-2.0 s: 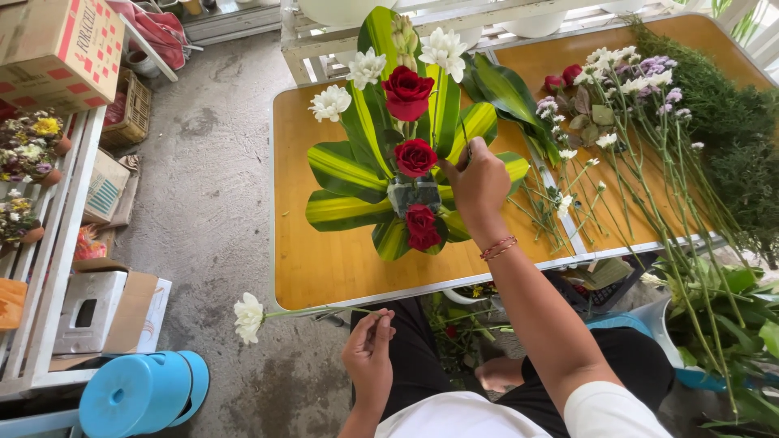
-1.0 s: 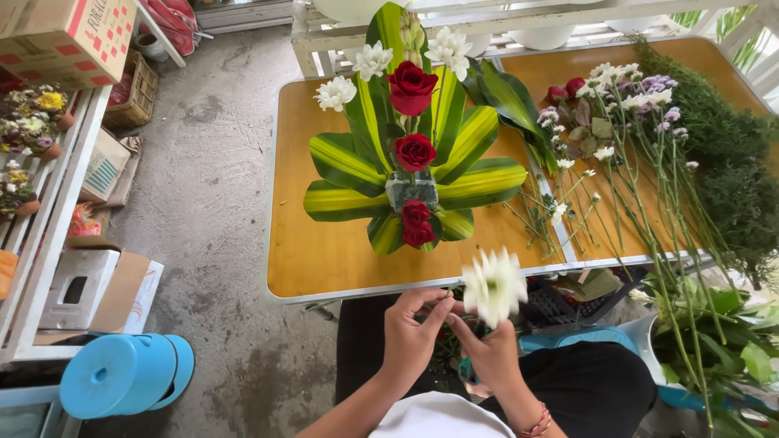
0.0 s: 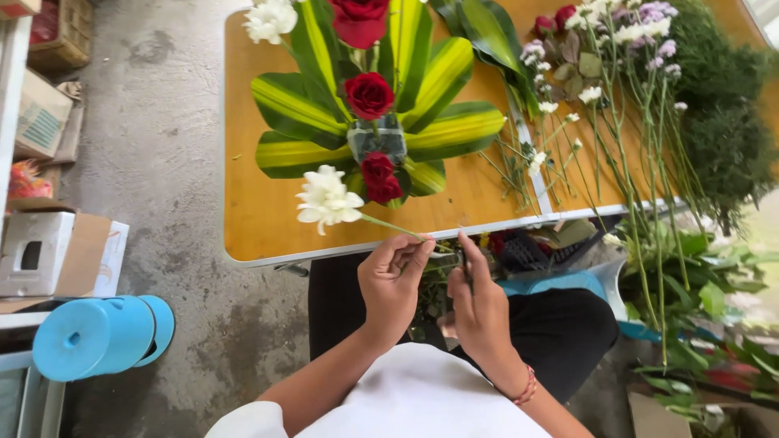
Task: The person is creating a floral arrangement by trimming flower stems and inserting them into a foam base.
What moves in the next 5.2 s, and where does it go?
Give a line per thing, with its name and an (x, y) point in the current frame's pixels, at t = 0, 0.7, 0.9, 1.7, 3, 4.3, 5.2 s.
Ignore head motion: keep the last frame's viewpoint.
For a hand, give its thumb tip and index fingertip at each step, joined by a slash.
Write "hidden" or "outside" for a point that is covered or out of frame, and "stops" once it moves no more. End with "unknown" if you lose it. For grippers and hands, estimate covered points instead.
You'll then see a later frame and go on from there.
large white chrysanthemum stem: (333, 202) (320, 201) (310, 238) (418, 101) (504, 3) (483, 16) (496, 20)
green-handled knife: (466, 270) (449, 264) (448, 263) (528, 164) (546, 174) stops
left hand: (431, 247)/(429, 246) (438, 257)/(433, 253) (434, 261)/(431, 256) (407, 234)/(409, 224) (311, 206)/(313, 205) (355, 188)/(352, 191) (354, 191)/(352, 198)
right hand: (462, 275)/(463, 236) (452, 272)/(445, 252) (448, 276)/(446, 266) (533, 191)/(541, 174) (425, 104)/(430, 101) (414, 109)/(418, 105) (415, 108)/(418, 106)

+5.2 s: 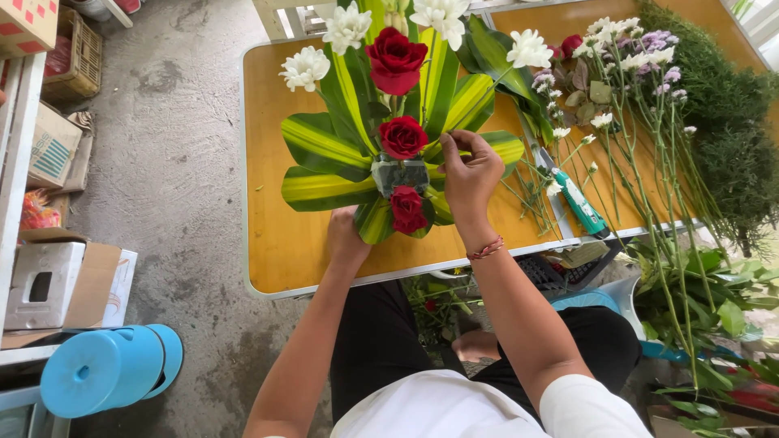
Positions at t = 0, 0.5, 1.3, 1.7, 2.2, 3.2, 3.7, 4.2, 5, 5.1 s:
large white chrysanthemum stem: (526, 54) (492, 75) (474, 91) (485, 39) (491, 40) (480, 49) (487, 52) (486, 50) (491, 45) (491, 45)
right hand: (445, 136)/(448, 134) (441, 145)/(444, 140) (436, 145)/(438, 141) (439, 137)/(441, 132) (440, 137)/(441, 133) (433, 146)/(435, 144) (434, 146)/(437, 142) (434, 146)/(436, 144) (442, 153)/(442, 154) (465, 173)/(465, 174)

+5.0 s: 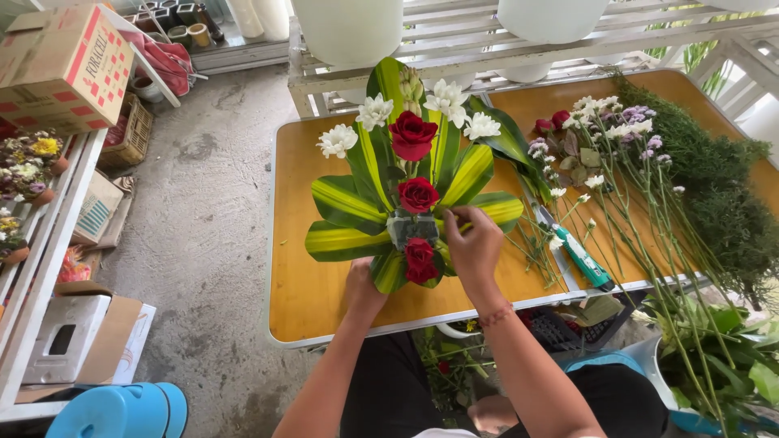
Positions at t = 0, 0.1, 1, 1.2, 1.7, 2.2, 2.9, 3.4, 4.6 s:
green-handled knife: (576, 251) (576, 251) (576, 251) (567, 244) (563, 236) (599, 245) (606, 223) (629, 229) (578, 242)
left hand: (394, 268)/(389, 271) (394, 268)/(390, 269) (455, 405)/(454, 410) (462, 428)/(459, 416) outside/(455, 432) (410, 380)/(411, 374) (412, 374)/(413, 377) (420, 378)/(420, 379) (418, 386)/(419, 380)
right hand: (448, 213)/(449, 213) (470, 230)/(470, 231) (575, 285)/(601, 269) (564, 273)/(579, 259) (573, 256)/(586, 254) (596, 266)/(615, 259) (611, 239)/(626, 240) (628, 241)/(623, 246) (556, 219)/(559, 222)

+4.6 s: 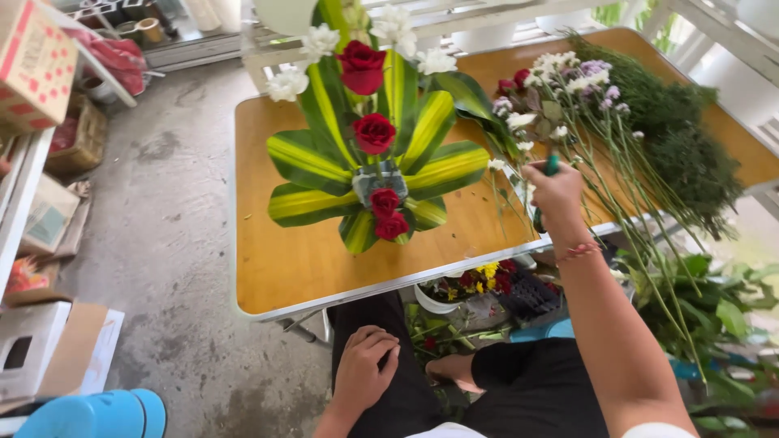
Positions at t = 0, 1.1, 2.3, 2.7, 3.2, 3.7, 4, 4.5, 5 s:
green-handled knife: (547, 189) (460, 323) (452, 316) (467, 323) (448, 350) (445, 354) (444, 355) (450, 349) (459, 351)
small white chrysanthemum stem: (521, 123) (354, 241) (350, 294) (257, 297) (249, 174) (254, 183) (262, 186) stops
left hand: (397, 349)/(399, 343) (412, 289)/(408, 288) (431, 308)/(423, 315) (369, 297)/(360, 298) (326, 191)/(326, 195) (326, 193)/(324, 198) (331, 194)/(332, 203) stops
right hand: (523, 168)/(527, 170) (452, 308)/(438, 309) (457, 326)/(444, 303) (468, 328)/(458, 311) (444, 354)/(440, 336) (439, 355)/(438, 344) (437, 357)/(436, 344) (442, 352)/(437, 344) (447, 349)/(443, 345)

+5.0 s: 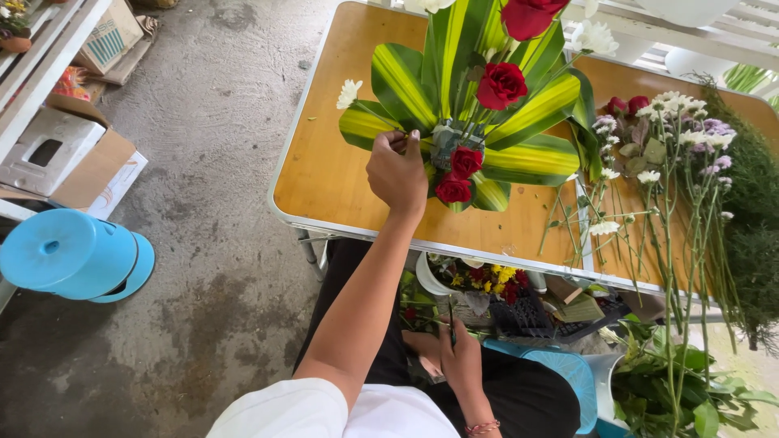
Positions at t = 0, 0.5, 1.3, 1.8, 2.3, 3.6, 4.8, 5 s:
green-handled knife: (453, 332) (458, 339) (502, 330) (487, 323) (477, 289) (478, 298) (460, 330) (471, 327)
small white chrysanthemum stem: (351, 95) (336, 86) (491, 274) (374, 171) (384, 228) (390, 231) (351, 96) (351, 100)
left hand: (414, 132)/(404, 138) (405, 129)/(396, 131) (475, 311)/(477, 303) (440, 233)/(433, 235) (467, 278)/(454, 279) (468, 288)/(453, 287) (410, 133)/(406, 142) (412, 135)/(406, 141)
right hand: (443, 326)/(439, 320) (451, 329)/(442, 326) (479, 311)/(477, 309) (481, 295)/(472, 283) (479, 299)/(486, 258) (480, 303)/(478, 270) (457, 330)/(450, 322) (467, 326)/(456, 320)

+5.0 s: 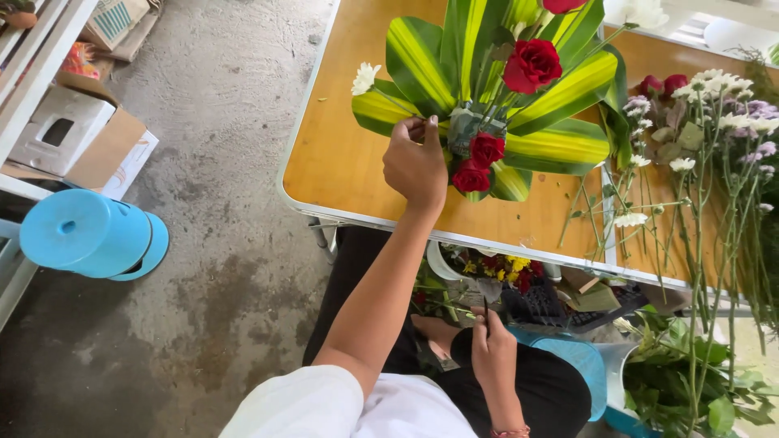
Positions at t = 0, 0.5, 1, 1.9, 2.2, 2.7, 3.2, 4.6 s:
green-handled knife: (486, 319) (565, 249) (527, 180) (522, 182) (522, 181) (521, 180) (520, 184) (473, 338)
small white chrysanthemum stem: (366, 80) (368, 88) (367, 91) (367, 101) (370, 96) (380, 93) (369, 101) (379, 99)
left hand: (431, 119)/(424, 125) (434, 127)/(423, 130) (435, 128)/(424, 130) (431, 128)/(427, 134) (431, 129)/(430, 135) (437, 129)/(435, 136) (418, 125)/(416, 132) (415, 129)/(409, 120)
right hand: (482, 318)/(471, 311) (543, 238)/(536, 235) (514, 149)/(513, 144) (508, 149)/(506, 148) (508, 148)/(504, 149) (506, 147)/(503, 148) (500, 150)/(501, 154) (464, 308)/(455, 324)

